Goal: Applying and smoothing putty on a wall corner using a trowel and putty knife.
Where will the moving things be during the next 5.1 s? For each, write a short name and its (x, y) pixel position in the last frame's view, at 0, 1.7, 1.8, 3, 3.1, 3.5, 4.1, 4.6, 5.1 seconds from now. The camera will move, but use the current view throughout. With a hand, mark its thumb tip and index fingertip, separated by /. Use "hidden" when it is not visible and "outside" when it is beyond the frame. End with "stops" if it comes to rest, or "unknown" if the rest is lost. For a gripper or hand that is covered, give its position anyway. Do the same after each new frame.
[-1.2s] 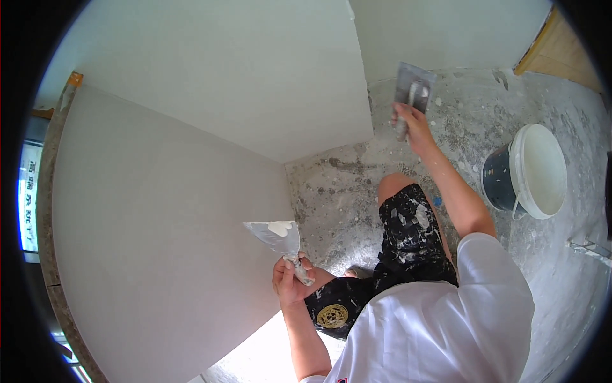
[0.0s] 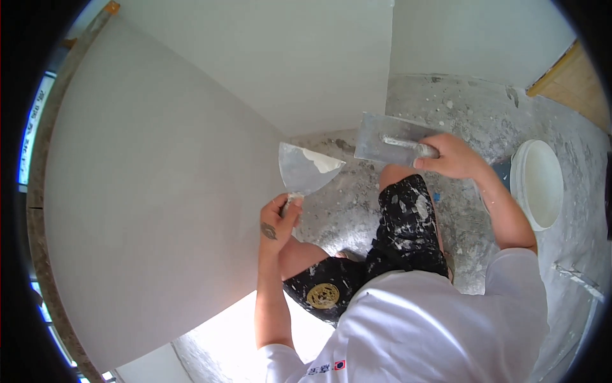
rectangular steel trowel: (397, 143) (429, 109) (433, 100) (420, 102) (418, 112) (374, 162) (231, 89) (321, 58) (426, 76)
wide-blade putty knife: (304, 176) (311, 181) (312, 181) (329, 192) (335, 188) (294, 182) (267, 247) (270, 247) (290, 228)
left hand: (299, 200)/(301, 202) (304, 202)/(326, 204) (306, 204)/(327, 206) (321, 209)/(337, 211) (326, 204)/(341, 207) (291, 204)/(314, 205) (270, 266)/(293, 259) (271, 262)/(295, 258) (283, 246)/(303, 244)
right hand: (415, 166)/(427, 161) (450, 87)/(440, 117) (454, 75)/(441, 106) (436, 80)/(426, 105) (439, 91)/(427, 117) (382, 135)/(383, 165) (218, 109)/(226, 116) (307, 80)/(303, 71) (418, 105)/(415, 101)

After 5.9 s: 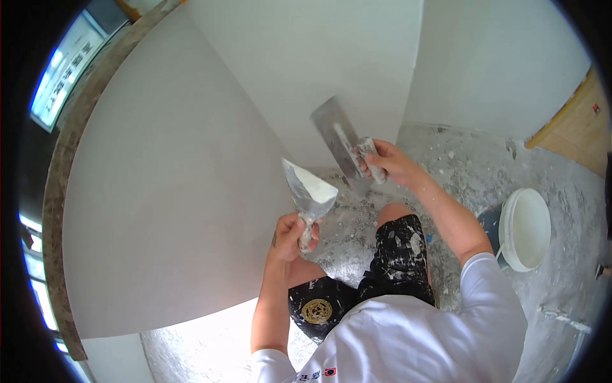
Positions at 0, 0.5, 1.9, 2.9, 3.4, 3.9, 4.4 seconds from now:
rectangular steel trowel: (342, 145) (249, 68) (467, 126) (236, 35) (306, 5) (486, 44) (447, 122)
wide-blade putty knife: (312, 201) (305, 216) (355, 208) (293, 224) (294, 227) (310, 222) (353, 214)
left hand: (300, 221)/(320, 224) (300, 237)/(316, 237) (336, 223)/(346, 231) (287, 247)/(308, 241) (288, 247)/(307, 242) (302, 242)/(319, 240) (339, 229)/(351, 233)
right hand: (361, 159)/(358, 162) (239, 85)/(240, 96) (467, 127)/(465, 118) (219, 55)/(223, 71) (284, 23)/(290, 20) (485, 48)/(468, 45) (461, 123)/(455, 122)

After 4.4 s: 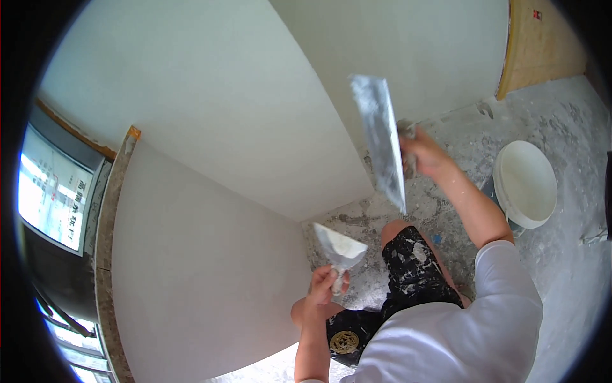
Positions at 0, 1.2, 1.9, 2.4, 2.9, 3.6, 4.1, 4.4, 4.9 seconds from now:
rectangular steel trowel: (381, 142) (358, 169) (275, 136) (145, 116) (329, 25) (325, 252) (341, 247) (338, 249) (329, 241)
wide-blade putty knife: (341, 254) (295, 264) (306, 257) (301, 262) (304, 259) (283, 253) (292, 264) (317, 267) (315, 258)
left hand: (332, 271)/(347, 269) (294, 281)/(312, 274) (305, 277)/(321, 271) (303, 281)/(318, 276) (304, 278)/(319, 272) (292, 273)/(286, 270) (283, 282)/(279, 276) (307, 285)/(315, 287) (308, 278)/(319, 284)
right hand: (392, 136)/(390, 136) (372, 161)/(371, 169) (284, 150)/(276, 166) (131, 133)/(143, 143) (321, 25)/(315, 34) (326, 236)/(314, 237) (332, 243)/(324, 239) (328, 237)/(324, 225) (333, 237)/(337, 231)

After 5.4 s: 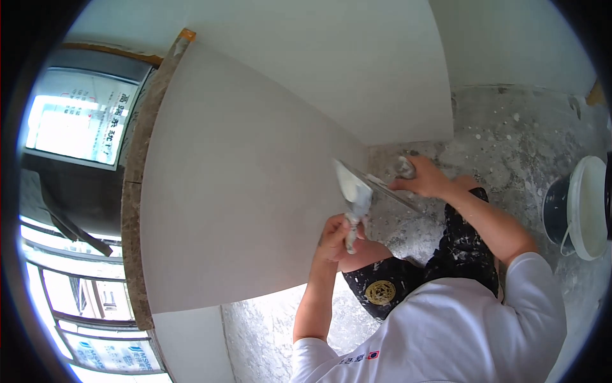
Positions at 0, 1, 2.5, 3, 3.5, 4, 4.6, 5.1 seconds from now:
rectangular steel trowel: (384, 188) (402, 205) (226, 80) (208, 134) (186, 240) (236, 283) (408, 214) (421, 257)
wide-blade putty knife: (355, 199) (315, 192) (318, 259) (328, 280) (335, 351) outside (336, 297) (323, 305)
left hand: (347, 220)/(362, 221) (320, 220)/(323, 216) (325, 277)/(330, 274) (334, 296)/(340, 289) (350, 362)/(355, 345) outside (350, 324)/(362, 319) (336, 330)/(339, 323)
right hand: (394, 173)/(399, 169) (416, 177)/(404, 173) (225, 78)/(246, 65) (211, 137)/(232, 122) (214, 247)/(221, 231) (263, 294)/(270, 282) (413, 220)/(408, 217) (434, 241)/(420, 243)

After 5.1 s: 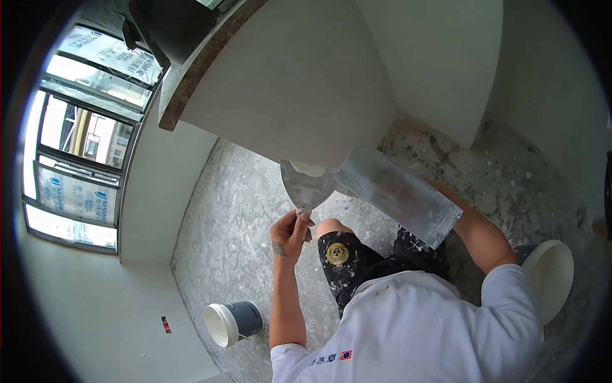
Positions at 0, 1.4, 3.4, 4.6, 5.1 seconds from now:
rectangular steel trowel: (398, 195) (253, 82) (379, 223) (406, 137) (357, 31)
wide-blade putty knife: (307, 190) (323, 260) (294, 208) (122, 126) (122, 101)
left hand: (305, 214)/(309, 212) (319, 277)/(315, 271) (292, 228)/(298, 228) (144, 134)/(159, 134) (139, 106)/(155, 109)
right hand: (414, 187)/(403, 186) (256, 86)/(274, 76) (383, 208)/(369, 205) (407, 138)/(393, 132) (367, 37)/(374, 29)

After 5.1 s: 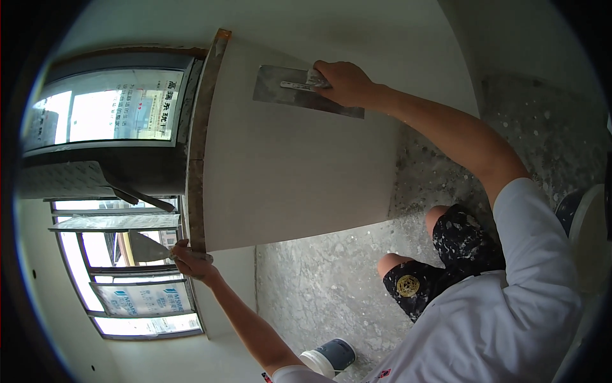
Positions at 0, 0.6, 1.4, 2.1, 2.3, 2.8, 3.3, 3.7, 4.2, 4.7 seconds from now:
rectangular steel trowel: (306, 91) (273, 63) (273, 69) (284, 74) (268, 68) (279, 70) (347, 105) (369, 150) (380, 174) (353, 136)
wide-blade putty knife: (156, 250) (155, 253) (154, 260) (154, 257) (153, 258) (154, 257) (154, 257) (276, 219) (321, 199) (212, 268)
left hand: (172, 249)/(185, 242) (172, 251)/(184, 245) (169, 257)/(181, 252) (167, 255)/(182, 250) (168, 255)/(182, 250) (167, 252)/(183, 251) (169, 252)/(184, 247) (299, 235)/(301, 237) (323, 220)/(327, 225) (232, 288)/(241, 269)
right hand: (317, 91)/(320, 76) (278, 63)/(280, 49) (277, 68)/(285, 57) (292, 74)/(295, 62) (275, 67)/(278, 55) (285, 67)/(288, 57) (354, 105)/(359, 93) (383, 178)/(386, 157) (401, 197)/(388, 184) (367, 161)/(373, 144)

